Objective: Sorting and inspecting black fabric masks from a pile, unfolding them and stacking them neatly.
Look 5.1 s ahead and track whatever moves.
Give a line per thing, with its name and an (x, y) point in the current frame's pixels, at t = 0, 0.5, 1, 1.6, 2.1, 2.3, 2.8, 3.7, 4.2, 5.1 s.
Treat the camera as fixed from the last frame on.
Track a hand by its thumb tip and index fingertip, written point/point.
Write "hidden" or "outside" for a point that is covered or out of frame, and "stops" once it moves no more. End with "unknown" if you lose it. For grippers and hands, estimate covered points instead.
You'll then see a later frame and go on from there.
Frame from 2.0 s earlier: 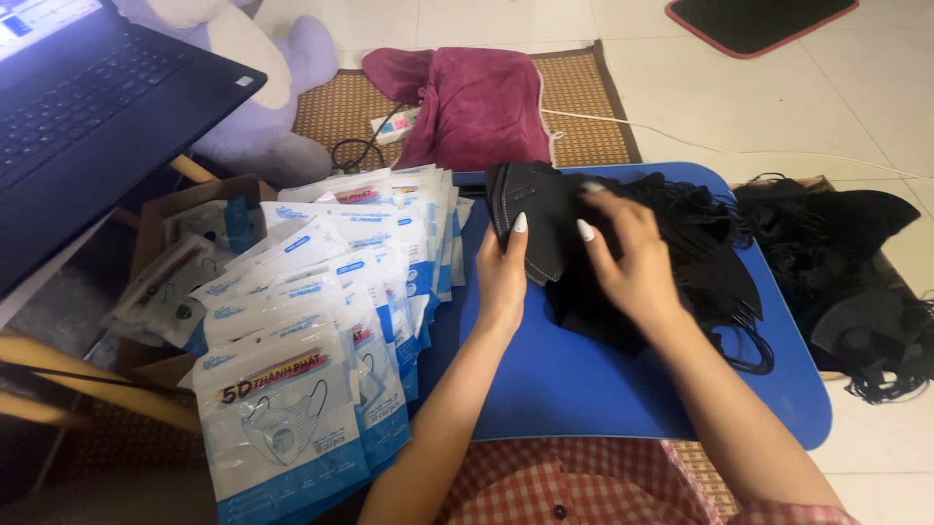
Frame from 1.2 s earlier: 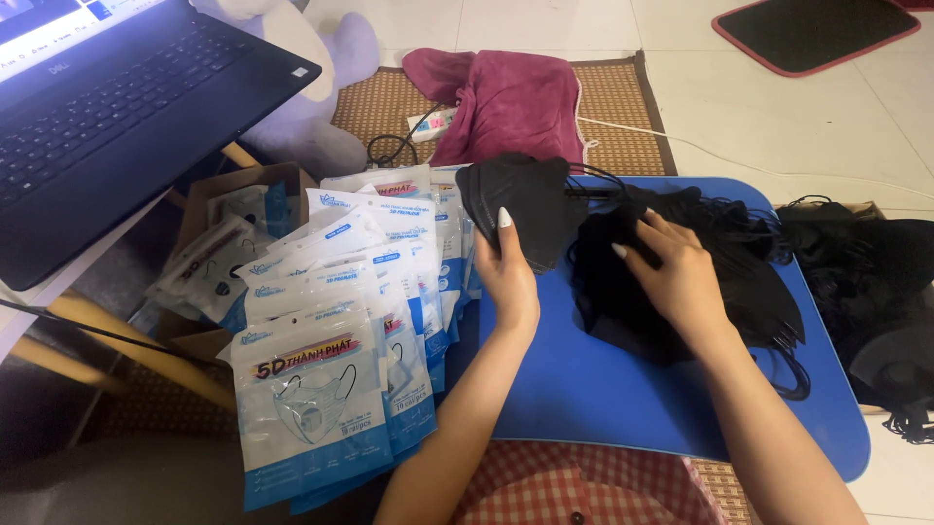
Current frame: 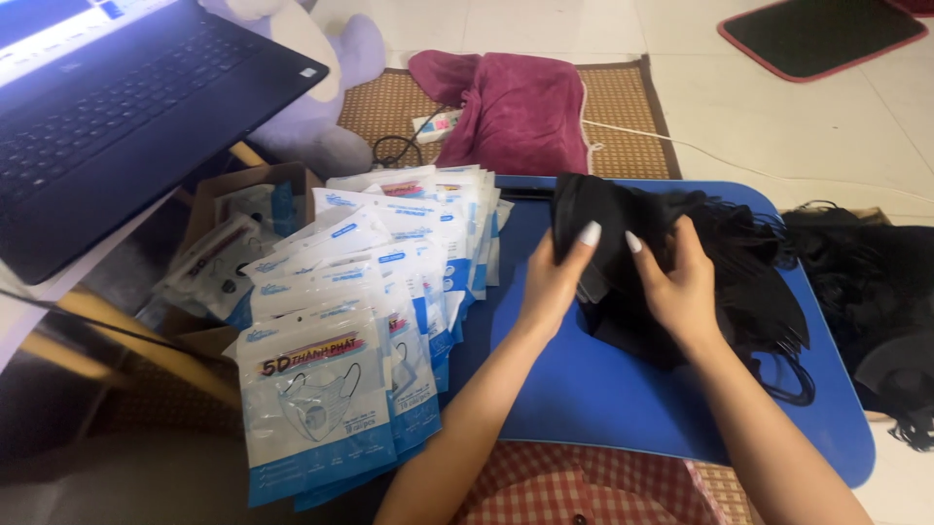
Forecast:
stack of black fabric masks: (601, 233) (560, 209) (595, 244) (585, 242) (594, 249) (603, 252) (599, 256) (570, 237) (592, 230) (583, 226)
left hand: (596, 225)/(590, 222) (558, 228)/(543, 209) (603, 262)/(601, 235) (587, 251)/(590, 217) (605, 267)/(606, 231) (611, 274)/(610, 238) (609, 264)/(609, 228) (582, 217)/(567, 208) (598, 237)/(595, 210) (579, 222)/(566, 200)
right hand: (640, 247)/(661, 221) (622, 239)/(663, 186) (600, 267)/(611, 205) (602, 267)/(612, 207) (599, 272)/(610, 208) (582, 277)/(607, 213) (591, 271)/(601, 210) (582, 275)/(583, 224) (614, 255)/(620, 205) (628, 248)/(626, 220)

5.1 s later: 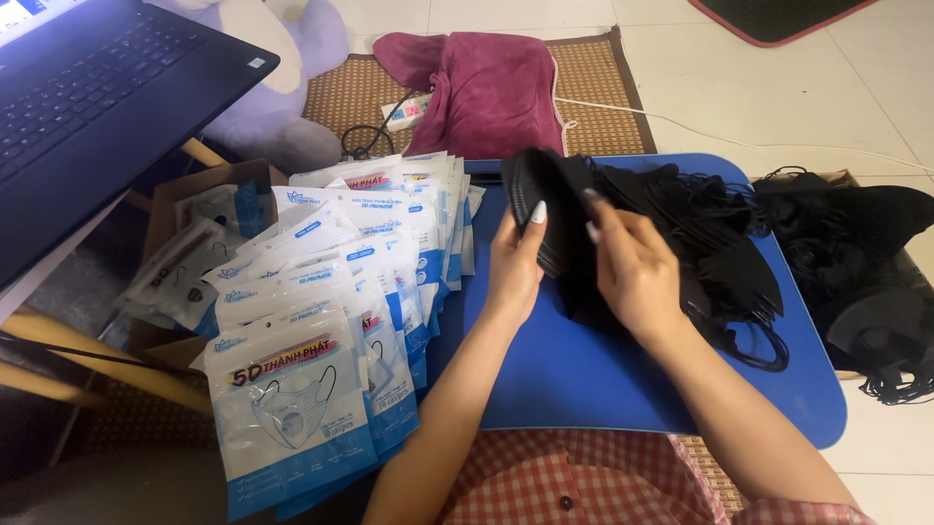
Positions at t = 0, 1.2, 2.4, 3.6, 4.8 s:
stack of black fabric masks: (552, 209) (563, 204) (563, 203) (568, 200) (572, 198)
left hand: (548, 205)/(534, 182) (542, 209)/(549, 182) (547, 208)/(556, 187) (563, 212)/(561, 190) (571, 210)/(568, 184)
right hand: (598, 228)/(594, 200) (549, 258)/(574, 195) (587, 241)/(574, 204) (590, 238)/(601, 178) (554, 262)/(577, 191)

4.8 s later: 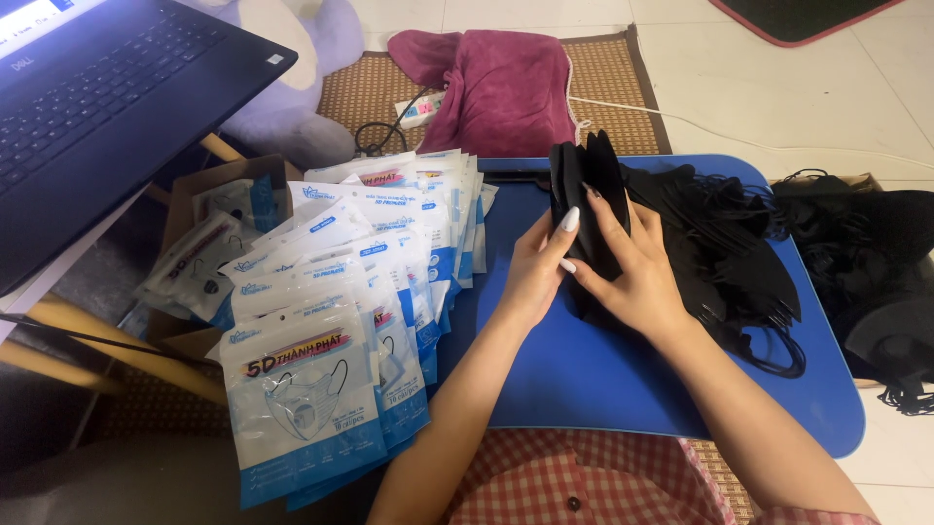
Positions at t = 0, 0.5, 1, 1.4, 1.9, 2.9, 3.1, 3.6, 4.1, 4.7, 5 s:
left hand: (586, 209)/(582, 183) (587, 215)/(584, 192) (578, 210)/(577, 192) (571, 209)/(574, 197) (568, 213)/(580, 208) (557, 209)/(555, 193) (577, 210)/(573, 190) (584, 206)/(580, 190) stops
right hand: (566, 261)/(592, 190) (601, 239)/(602, 188) (625, 236)/(600, 197) (625, 229)/(591, 205) (575, 249)/(565, 213) (626, 239)/(601, 189) (601, 245)/(578, 199) (579, 246)/(586, 198) (585, 245)/(589, 197) (621, 238)/(621, 179) (601, 239)/(597, 191)

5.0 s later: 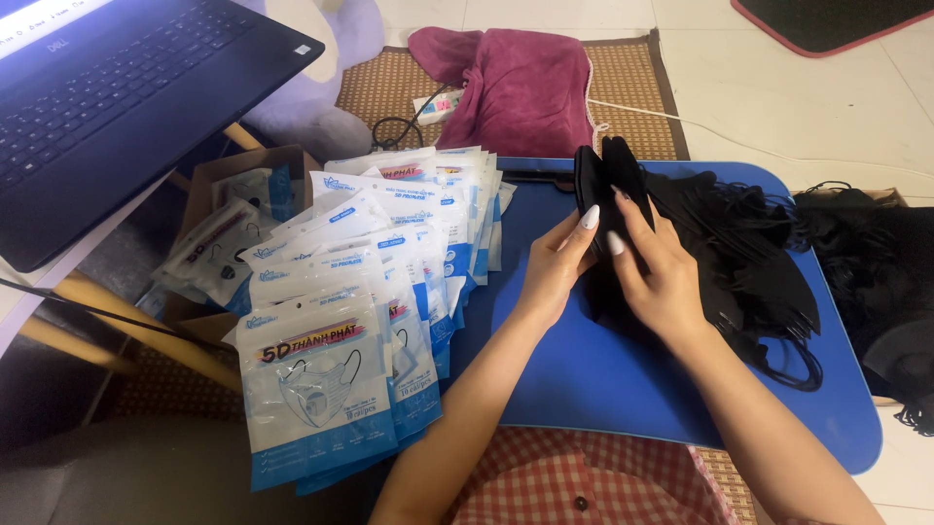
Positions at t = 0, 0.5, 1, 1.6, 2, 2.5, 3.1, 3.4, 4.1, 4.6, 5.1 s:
stack of black fabric masks: (610, 198) (606, 197) (610, 198) (612, 198) (613, 199) (613, 199) (613, 200) (616, 199) (616, 198) (616, 198) (707, 164)
left hand: (610, 207)/(604, 192) (609, 210)/(599, 192) (612, 210)/(602, 194) (598, 206)/(599, 198) (601, 206)/(601, 196) (597, 207)/(605, 200) (596, 206)/(606, 199) (597, 210)/(604, 202) (600, 208)/(601, 199) (603, 209)/(598, 196) (547, 221)/(537, 224)
right hand: (620, 241)/(620, 193) (597, 253)/(616, 197) (638, 237)/(623, 193) (602, 248)/(615, 197) (598, 252)/(616, 197) (626, 236)/(623, 193) (626, 236)/(623, 193) (638, 236)/(631, 192) (595, 254)/(618, 193) (609, 246)/(616, 194) (700, 207)/(773, 166)

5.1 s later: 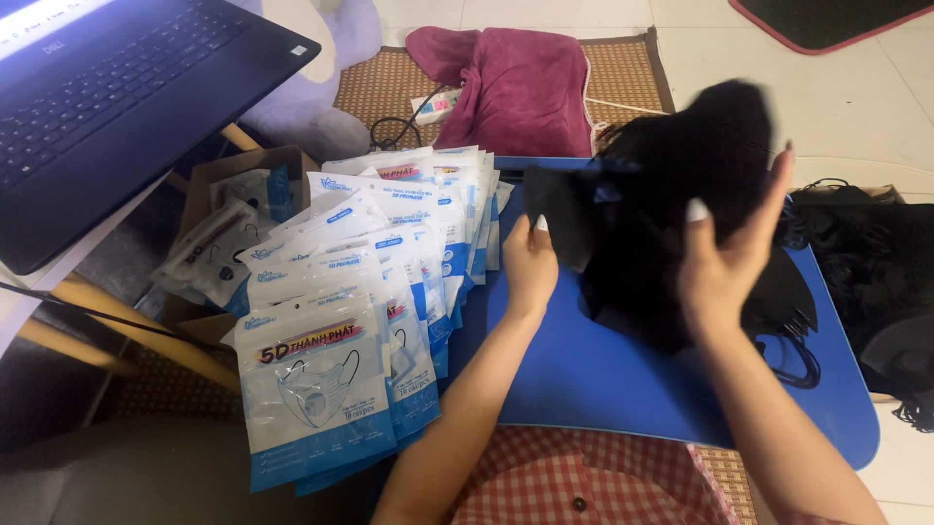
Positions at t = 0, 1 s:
stack of black fabric masks: (703, 163) (616, 213)
black fabric mask: (563, 213) (533, 223)
left hand: (545, 221)/(535, 224) (600, 228)/(598, 193)
right hand: (697, 206)/(770, 165) (625, 228)/(636, 190)

